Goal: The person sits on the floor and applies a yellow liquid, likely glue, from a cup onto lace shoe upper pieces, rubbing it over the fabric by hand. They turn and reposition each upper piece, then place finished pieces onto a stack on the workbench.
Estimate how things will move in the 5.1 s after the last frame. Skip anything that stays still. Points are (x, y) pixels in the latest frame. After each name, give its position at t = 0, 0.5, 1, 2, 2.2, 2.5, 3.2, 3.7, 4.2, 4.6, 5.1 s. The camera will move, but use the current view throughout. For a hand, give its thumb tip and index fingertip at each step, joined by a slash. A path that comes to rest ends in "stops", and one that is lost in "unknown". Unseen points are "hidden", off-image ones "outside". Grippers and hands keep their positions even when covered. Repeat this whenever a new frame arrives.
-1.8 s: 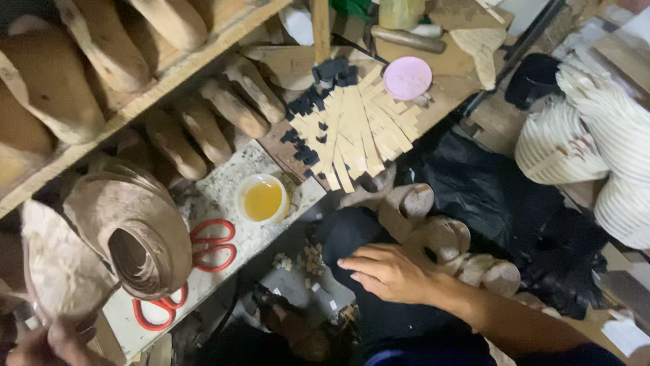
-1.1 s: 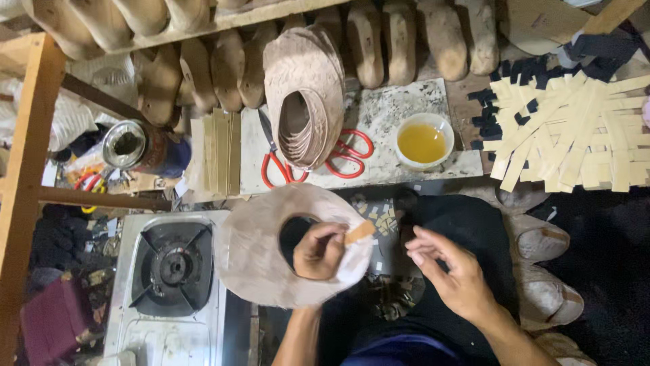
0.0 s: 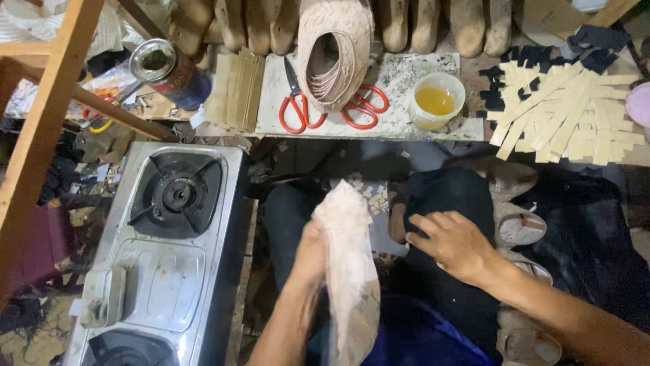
pale pink lace shoe upper with tan heel strip: (348, 269) (298, 260) (278, 240) (261, 240) (248, 234) (195, 249) (197, 221) (301, 149) (329, 148) (316, 152) (337, 148)
left hand: (347, 216)/(363, 213) (339, 224)/(348, 222) (318, 205)/(328, 209) (312, 205)/(323, 208) (307, 209)/(319, 218) (267, 200)/(277, 201) (270, 173)/(286, 181) (352, 138)/(365, 151) (360, 139)/(373, 145) (352, 139)/(365, 143) (358, 133)/(374, 136)
right hand: (430, 250)/(405, 233) (411, 253)/(405, 237) (473, 195)/(482, 175) (485, 164)/(479, 157) (549, 185)/(524, 160) (458, 173)/(424, 163) (345, 252)/(348, 258) (364, 288)/(365, 297) (370, 284)/(372, 295) (374, 284)/(376, 297) (375, 283)/(380, 296)

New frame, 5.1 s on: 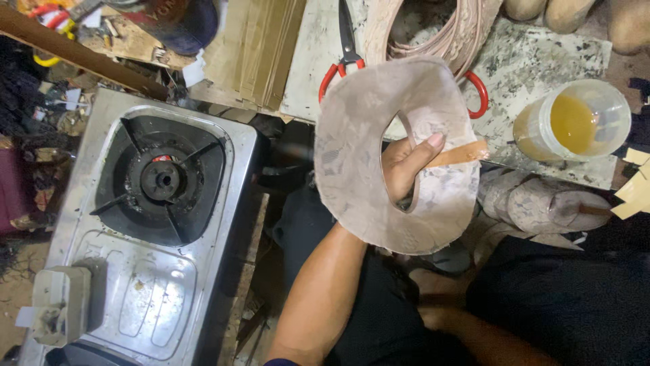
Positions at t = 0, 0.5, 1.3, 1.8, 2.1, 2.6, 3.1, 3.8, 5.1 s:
pale pink lace shoe upper with tan heel strip: (394, 155) (376, 153) (369, 175) (361, 175) (357, 163) (345, 192) (382, 172) (349, 194) (404, 250)
clear plastic cup of yellow glue: (573, 123) (573, 123) (573, 123) (573, 123) (573, 123) (573, 123) (573, 123) (573, 123) (580, 137)
left hand: (433, 142)/(450, 147) (425, 150)/(438, 162) (421, 149)/(434, 162) (402, 146)/(413, 154) (399, 155)/(405, 166) (393, 192)/(401, 203) (444, 179)/(453, 193) (417, 194)/(428, 189) (465, 194)/(472, 197)
right hand: (393, 303)/(392, 311) (397, 299)/(395, 306) (370, 273)/(373, 278) (386, 292)/(382, 297) (513, 252)/(456, 239) (550, 271)/(485, 246) (460, 272)/(445, 283) (472, 281)/(454, 271) (546, 177)/(563, 174)

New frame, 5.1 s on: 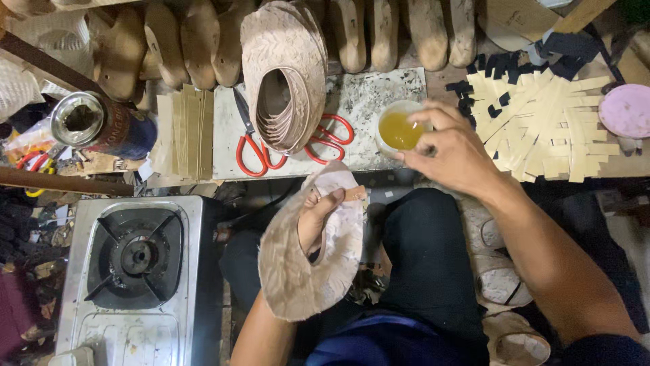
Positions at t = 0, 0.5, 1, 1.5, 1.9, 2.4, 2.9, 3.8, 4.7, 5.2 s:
pale pink lace shoe upper with tan heel strip: (313, 244) (341, 254) (338, 250) (295, 264) (331, 261) (345, 259) (349, 256) (341, 251) (338, 244) (317, 246)
left hand: (341, 191)/(351, 192) (351, 199)/(361, 197) (341, 197)/(348, 189) (317, 208)/(332, 205) (336, 201)/(345, 191) (348, 201)/(357, 188) (344, 186)/(353, 180) (332, 195)/(338, 174) (315, 190)/(323, 176) (324, 206)/(338, 208)
right hand: (402, 162)/(415, 157) (393, 208)/(372, 196) (393, 194)/(378, 196) (387, 162)/(399, 128) (395, 184)/(398, 174) (388, 212)/(363, 203) (370, 212)/(366, 173) (379, 222)/(363, 200) (366, 227)/(354, 194) (387, 157)/(399, 123)

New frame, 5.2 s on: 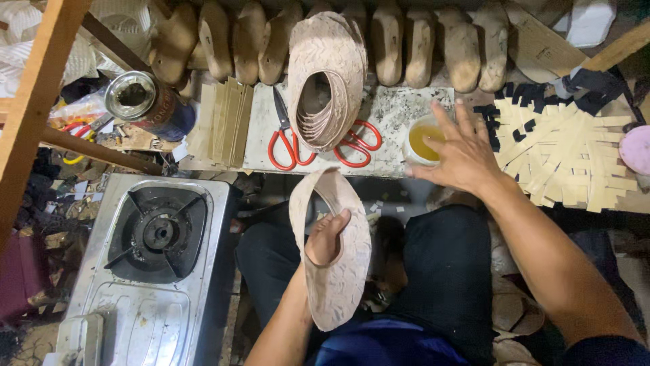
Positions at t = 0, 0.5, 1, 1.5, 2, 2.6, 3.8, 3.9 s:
left hand: (345, 211)/(357, 215) (351, 209)/(363, 205) (356, 212)/(368, 208) (338, 200)/(348, 194) (347, 228)/(359, 229) (349, 223)/(361, 227) (358, 224)/(371, 227) (354, 222)/(367, 226)
right hand: (411, 172)/(425, 142) (402, 224)/(397, 203) (403, 228)/(381, 218) (387, 235)/(380, 208) (411, 170)/(424, 138) (422, 166)/(437, 120) (395, 232)/(376, 219) (398, 236)/(376, 228)

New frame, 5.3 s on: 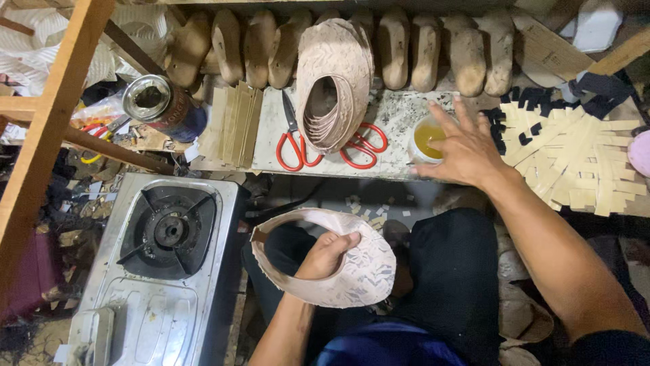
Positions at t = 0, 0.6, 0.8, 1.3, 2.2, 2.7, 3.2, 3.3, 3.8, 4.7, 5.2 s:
pale pink lace shoe upper with tan heel strip: (325, 259) (337, 267) (328, 268) (328, 269) (317, 262) (312, 258) (316, 268) (316, 268) (331, 251) (351, 271) (345, 268)
left hand: (353, 236)/(367, 241) (372, 242)/(388, 241) (363, 241)/(381, 238) (359, 235)/(376, 240) (356, 238)/(372, 234) (352, 228)/(368, 225) (361, 245)/(376, 235) (362, 247)/(377, 238) (327, 209)/(333, 209) (365, 242)/(368, 211) (359, 242)/(364, 214)
right hand: (416, 170)/(427, 142) (406, 241)/(388, 233) (407, 242)/(394, 244) (404, 258)/(393, 235) (404, 250)/(388, 243) (399, 255)/(388, 249) (405, 243)/(390, 235) (405, 240)/(388, 232) (423, 167)/(436, 139) (402, 223)/(383, 212) (405, 231)/(387, 225)

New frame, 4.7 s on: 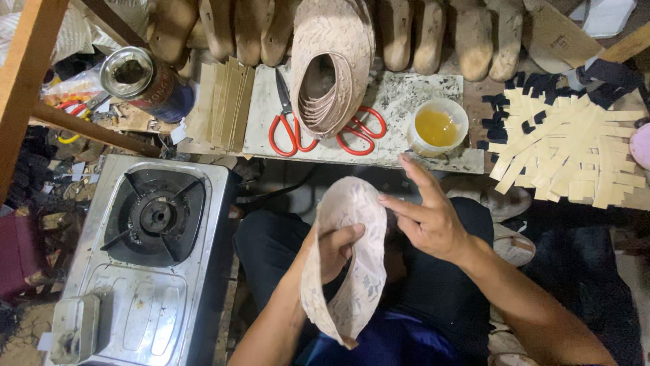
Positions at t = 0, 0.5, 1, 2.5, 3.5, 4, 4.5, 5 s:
pale pink lace shoe upper with tan heel strip: (345, 259) (338, 257) (344, 246) (351, 247) (336, 220) (338, 215) (335, 214) (327, 222)
left hand: (360, 230)/(364, 198) (354, 230)/(359, 201) (352, 214)/(356, 197) (362, 223)/(376, 228) (358, 223)/(366, 226) (358, 213)/(366, 215) (359, 210)/(372, 211) (359, 225)/(368, 225)
right hand: (399, 211)/(379, 199) (401, 220)/(383, 213) (397, 221)/(382, 218) (402, 219)/(382, 206) (426, 167)/(435, 144) (410, 192)/(413, 179) (396, 234)/(377, 224) (401, 201)/(401, 173)

